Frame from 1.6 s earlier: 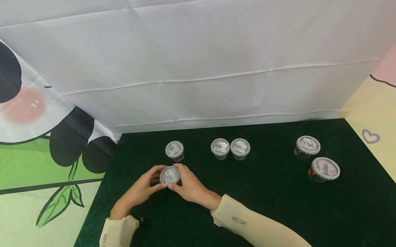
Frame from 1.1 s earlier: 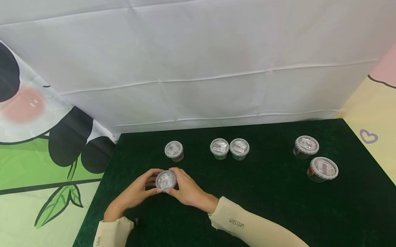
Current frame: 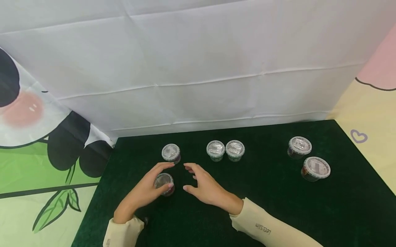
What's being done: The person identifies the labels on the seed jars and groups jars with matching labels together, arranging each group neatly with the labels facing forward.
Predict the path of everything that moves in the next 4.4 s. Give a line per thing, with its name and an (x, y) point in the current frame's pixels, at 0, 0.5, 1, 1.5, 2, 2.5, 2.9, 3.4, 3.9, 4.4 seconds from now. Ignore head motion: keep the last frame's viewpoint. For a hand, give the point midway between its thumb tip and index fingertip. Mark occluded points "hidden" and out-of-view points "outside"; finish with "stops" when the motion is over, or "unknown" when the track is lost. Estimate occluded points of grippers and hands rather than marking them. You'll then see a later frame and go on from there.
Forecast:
left hand: (168, 173) (188, 172) (203, 171) (217, 170) (231, 173) (241, 172) (248, 173) (259, 172) (269, 172) (279, 172)
right hand: (179, 174) (202, 171) (227, 169) (245, 167) (264, 163) (286, 158) (298, 157) (312, 157) (317, 160) (318, 162)

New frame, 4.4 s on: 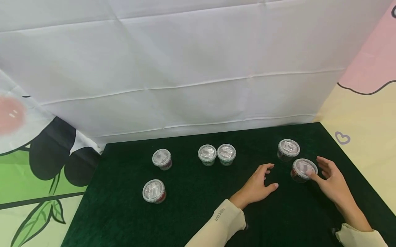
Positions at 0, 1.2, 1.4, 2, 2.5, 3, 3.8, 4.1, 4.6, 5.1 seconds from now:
red-labeled seed jar with clear lid: (304, 170) (304, 170) (304, 170) (291, 171) (273, 173) (255, 177) (239, 177) (236, 177) (230, 181) (223, 178)
left hand: (270, 174) (290, 173) (290, 173) (276, 169) (260, 169) (246, 173) (230, 171) (224, 170) (219, 173) (214, 172)
right hand: (306, 163) (300, 169) (299, 169) (285, 169) (267, 171) (252, 173) (237, 171) (234, 170) (229, 172) (224, 172)

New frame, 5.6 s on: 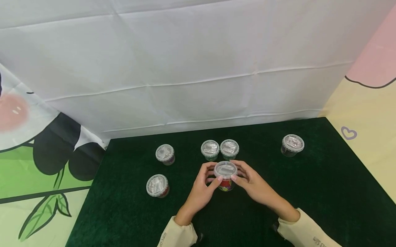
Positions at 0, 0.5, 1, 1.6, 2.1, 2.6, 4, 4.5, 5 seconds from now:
red-labeled seed jar with clear lid: (225, 175) (224, 176) (223, 175) (224, 177) (222, 174) (222, 177) (195, 181) (186, 183) (181, 182)
left hand: (214, 169) (214, 169) (214, 170) (213, 170) (212, 168) (210, 169) (187, 179) (177, 181) (173, 181)
right hand: (225, 167) (225, 167) (223, 167) (224, 167) (223, 167) (222, 168) (193, 176) (184, 178) (178, 177)

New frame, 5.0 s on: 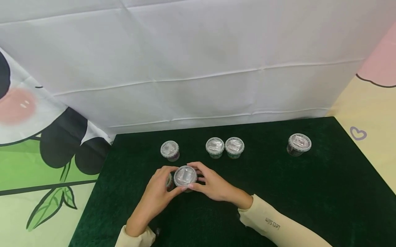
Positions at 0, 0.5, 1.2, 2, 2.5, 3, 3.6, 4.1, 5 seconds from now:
red-labeled seed jar with clear lid: (186, 178) (174, 176) (151, 176) (135, 177) (136, 178) (139, 180) stops
left hand: (177, 177) (166, 175) (143, 174) (126, 176) (127, 178) (132, 180) (133, 177) (132, 172) (183, 175)
right hand: (183, 174) (172, 171) (149, 171) (132, 174) (133, 175) (137, 177) (137, 176) (153, 172) (206, 164)

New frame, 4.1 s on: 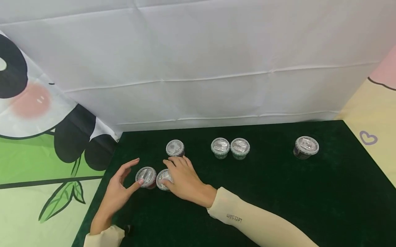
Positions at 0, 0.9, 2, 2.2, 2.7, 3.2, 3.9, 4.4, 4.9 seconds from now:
left hand: (137, 169) (188, 173) (232, 173) (238, 172) (250, 170) (260, 168) (277, 162) (282, 155) (286, 152)
right hand: (158, 170) (212, 164) (254, 164) (259, 162) (275, 160) (290, 158) (305, 154) (307, 151) (306, 150)

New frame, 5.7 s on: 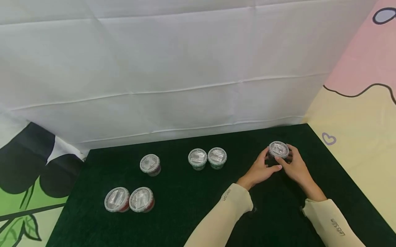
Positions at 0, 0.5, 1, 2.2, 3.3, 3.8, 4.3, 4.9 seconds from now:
purple-labeled seed jar with clear lid: (278, 152) (274, 155) (264, 163) (231, 174) (217, 182) (215, 184) stops
left hand: (269, 155) (264, 159) (251, 159) (223, 171) (207, 177) (202, 178) stops
right hand: (276, 151) (272, 153) (261, 159) (232, 171) (216, 177) (214, 176) (212, 176) (211, 177)

